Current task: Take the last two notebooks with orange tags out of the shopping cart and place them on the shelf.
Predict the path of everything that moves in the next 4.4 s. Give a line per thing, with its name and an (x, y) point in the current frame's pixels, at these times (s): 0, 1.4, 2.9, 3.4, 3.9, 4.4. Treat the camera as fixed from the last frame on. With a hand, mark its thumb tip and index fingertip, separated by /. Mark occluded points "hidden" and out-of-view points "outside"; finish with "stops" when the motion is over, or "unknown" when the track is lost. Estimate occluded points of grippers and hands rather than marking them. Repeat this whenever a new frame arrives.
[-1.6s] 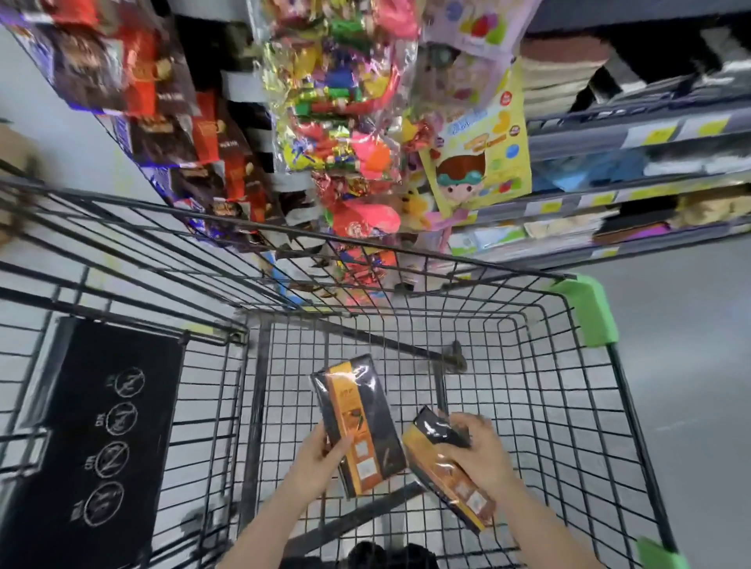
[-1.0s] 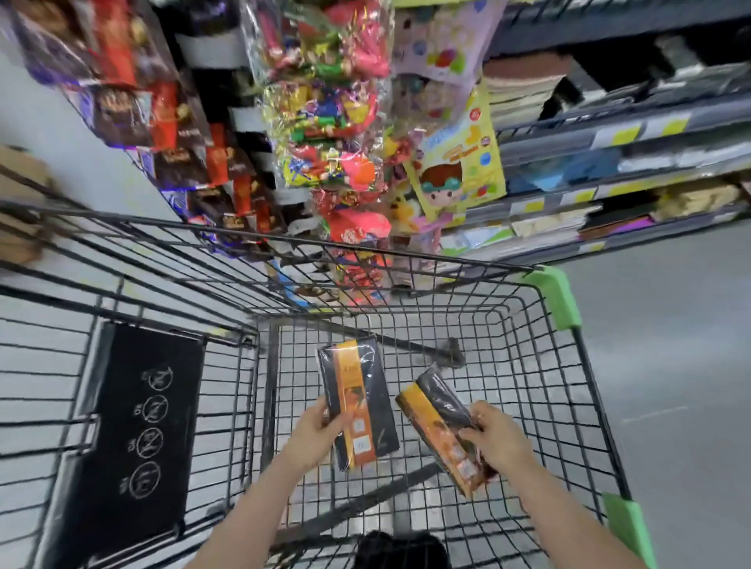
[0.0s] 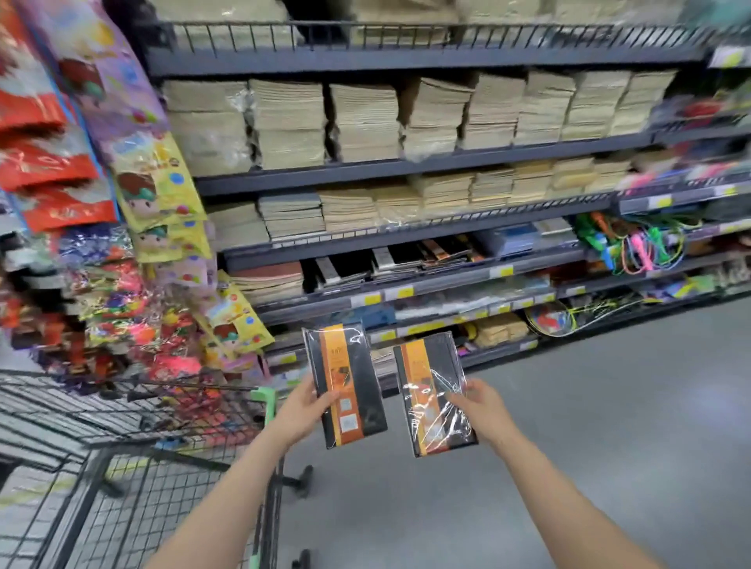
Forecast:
black notebook with orange band: (345, 384) (495, 250) (473, 272) (505, 272) (494, 248) (492, 248)
black notebook with orange band: (434, 393) (516, 261) (481, 249) hidden hidden hidden
left hand: (340, 389)/(340, 373) (477, 260)/(470, 250) (454, 273)/(453, 263) (491, 268)/(490, 263) (451, 257)/(460, 246) (474, 262)/(462, 250)
right hand: (447, 397)/(457, 395) (526, 258)/(526, 257) (485, 252)/(479, 250) (507, 281)/(509, 266) (498, 246)/(494, 238) (496, 254)/(499, 248)

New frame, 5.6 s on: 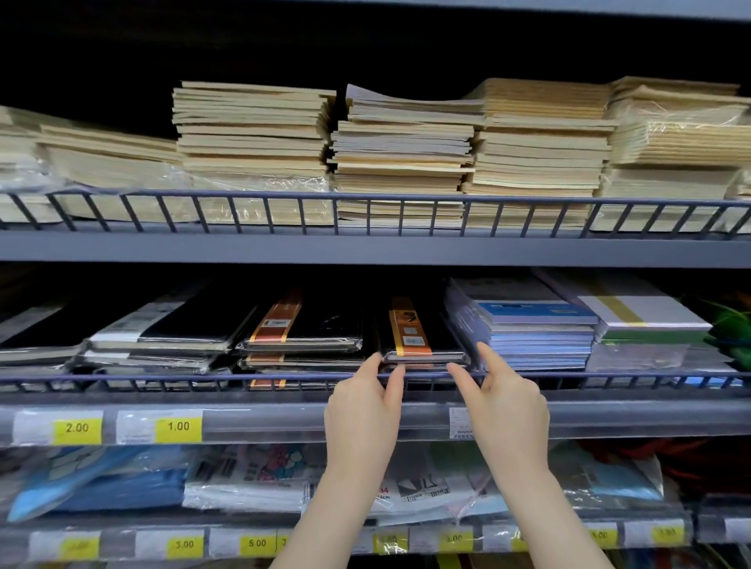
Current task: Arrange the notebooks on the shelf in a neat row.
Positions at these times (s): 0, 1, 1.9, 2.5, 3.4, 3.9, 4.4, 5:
black notebook with dark orange band: (305, 323) (306, 316) (318, 320) stops
left hand: (403, 362)/(382, 339) (261, 354)/(232, 369) (271, 373)/(251, 385) (278, 353)/(257, 330) (275, 360)/(257, 355) (246, 383)/(229, 339) (129, 387)/(122, 357) (105, 350)/(93, 320)
right hand: (448, 361)/(471, 333) (357, 347)/(388, 328) (344, 364)/(380, 359) (342, 359)/(366, 361) (360, 359)/(379, 356) (379, 388)/(404, 345) (241, 395)/(251, 358) (185, 352)/(241, 330)

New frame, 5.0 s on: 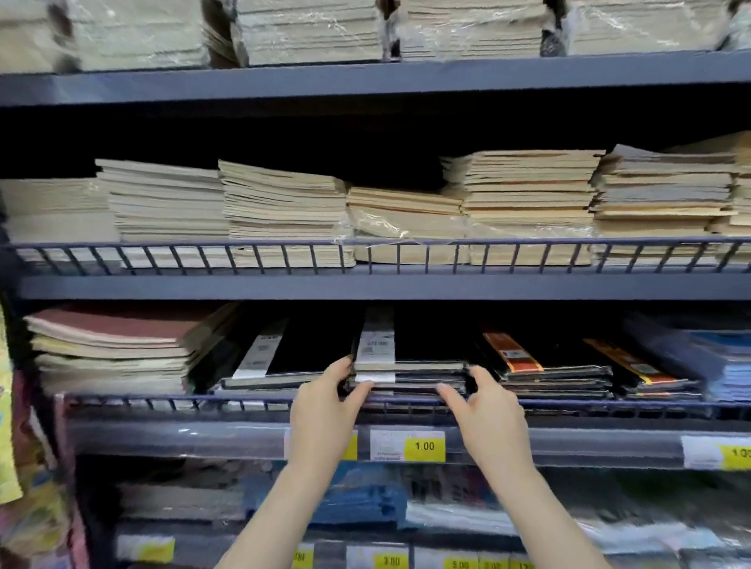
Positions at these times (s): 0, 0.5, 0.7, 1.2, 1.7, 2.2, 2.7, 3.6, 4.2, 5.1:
left hand: (369, 375)/(347, 348) (375, 375)/(357, 361) (379, 366)/(356, 346) (375, 383)/(355, 370) (365, 369)/(343, 356) (375, 369)/(344, 340) (364, 371)/(343, 347) (516, 378)/(500, 349) (501, 393)/(491, 362) (239, 370)/(218, 348)
right hand: (440, 378)/(469, 357) (449, 379)/(460, 376) (441, 377)/(480, 355) (449, 379)/(462, 369) (454, 380)/(458, 400) (455, 380)/(472, 376) (455, 378)/(473, 346) (592, 374)/(603, 349) (588, 366)/(587, 348) (314, 390)/(321, 348)

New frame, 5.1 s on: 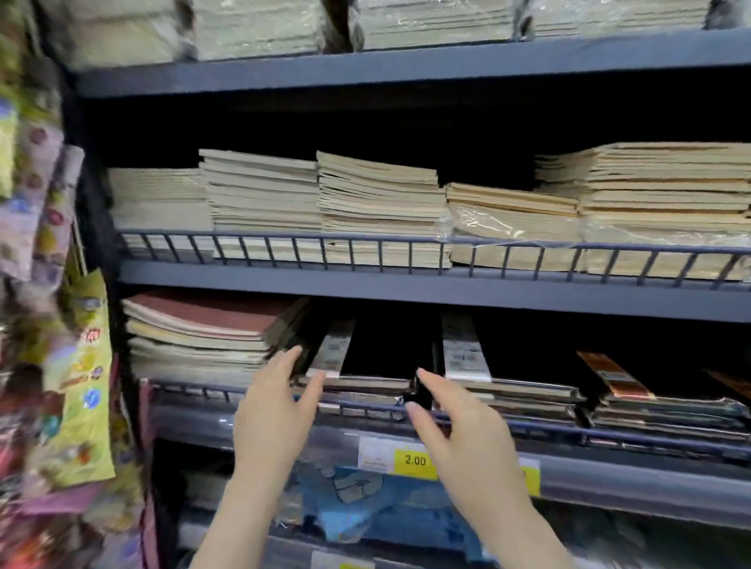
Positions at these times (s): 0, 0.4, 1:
left hand: (319, 370)/(298, 345) (302, 369)/(301, 362) (313, 384)/(289, 384)
right hand: (408, 400)/(413, 354) (382, 388)/(393, 351) (387, 402)/(401, 368)

